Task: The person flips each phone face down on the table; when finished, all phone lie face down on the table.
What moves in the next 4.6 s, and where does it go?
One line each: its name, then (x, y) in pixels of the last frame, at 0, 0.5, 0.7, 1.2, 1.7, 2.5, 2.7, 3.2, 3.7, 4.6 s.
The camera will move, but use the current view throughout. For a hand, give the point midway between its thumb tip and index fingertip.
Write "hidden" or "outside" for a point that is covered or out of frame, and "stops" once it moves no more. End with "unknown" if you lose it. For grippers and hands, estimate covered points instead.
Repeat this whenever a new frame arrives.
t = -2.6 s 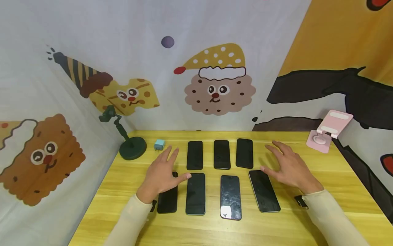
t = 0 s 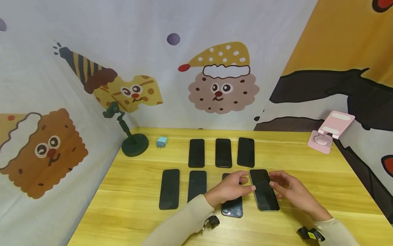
white smartphone: (264, 190) (264, 190) (264, 191) (264, 192) (268, 190) (267, 187) (269, 188) (271, 183) (269, 185) (267, 192)
left hand: (254, 181) (255, 181) (255, 180) (252, 180) (258, 178) (267, 180) (267, 181) (263, 179) (263, 179) (262, 184)

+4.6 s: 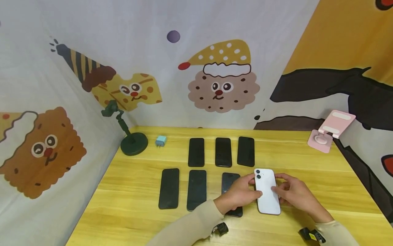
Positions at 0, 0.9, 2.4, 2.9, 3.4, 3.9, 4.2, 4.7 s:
left hand: (263, 184) (259, 186) (227, 183) (226, 181) (224, 181) (231, 182) (237, 184) (238, 186)
right hand: (274, 184) (272, 186) (241, 182) (241, 183) (241, 184) (239, 183) (237, 182) (241, 182)

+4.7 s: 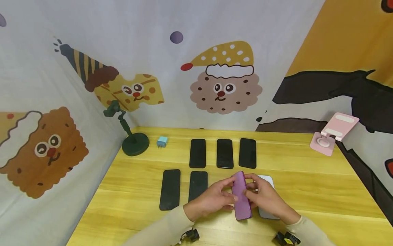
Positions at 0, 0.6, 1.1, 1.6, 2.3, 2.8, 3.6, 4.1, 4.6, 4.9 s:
left hand: (239, 188) (232, 186) (230, 184) (231, 183) (231, 185) (230, 185) (221, 180) (200, 179) (193, 179) (193, 178)
right hand: (243, 184) (245, 183) (245, 181) (244, 183) (244, 184) (245, 184) (234, 178) (219, 176) (210, 179) (208, 181)

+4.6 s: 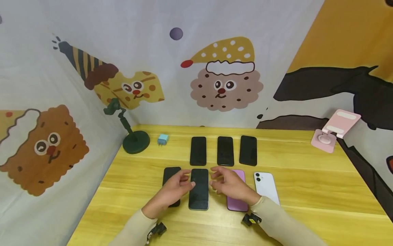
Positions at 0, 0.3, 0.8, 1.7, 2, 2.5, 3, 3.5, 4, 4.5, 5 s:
teal smartphone: (199, 189) (199, 189) (199, 189) (205, 186) (207, 186) (210, 186) (211, 184) (209, 185) stops
left hand: (194, 177) (194, 176) (194, 175) (204, 172) (207, 172) (209, 174) (200, 171) (203, 174) stops
right hand: (211, 176) (208, 178) (208, 180) (208, 176) (209, 171) (211, 171) (216, 170) (216, 170) (217, 172) stops

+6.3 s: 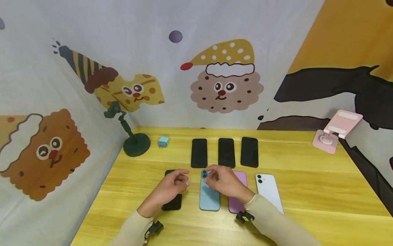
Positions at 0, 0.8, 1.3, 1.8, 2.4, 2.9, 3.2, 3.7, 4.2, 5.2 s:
black smartphone: (173, 190) (173, 190) (172, 190) (170, 187) (175, 186) (180, 186) (184, 186) (185, 186) (182, 187) (181, 188)
left hand: (189, 177) (163, 180) (164, 179) (163, 178) (173, 175) (182, 175) (186, 178) (180, 176) stops
right hand: (205, 177) (184, 177) (181, 179) (179, 180) (180, 176) (182, 171) (184, 172) (189, 172) (189, 174) (188, 176)

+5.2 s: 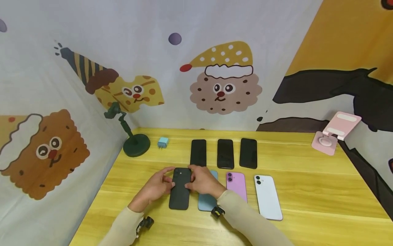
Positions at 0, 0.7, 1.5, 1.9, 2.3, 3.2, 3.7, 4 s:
left hand: (176, 177) (175, 176) (189, 157) (190, 152) (192, 150) (191, 151) (195, 148) (199, 147)
right hand: (187, 176) (187, 177) (198, 153) (204, 147) (204, 148) (201, 149) (201, 144) (202, 142)

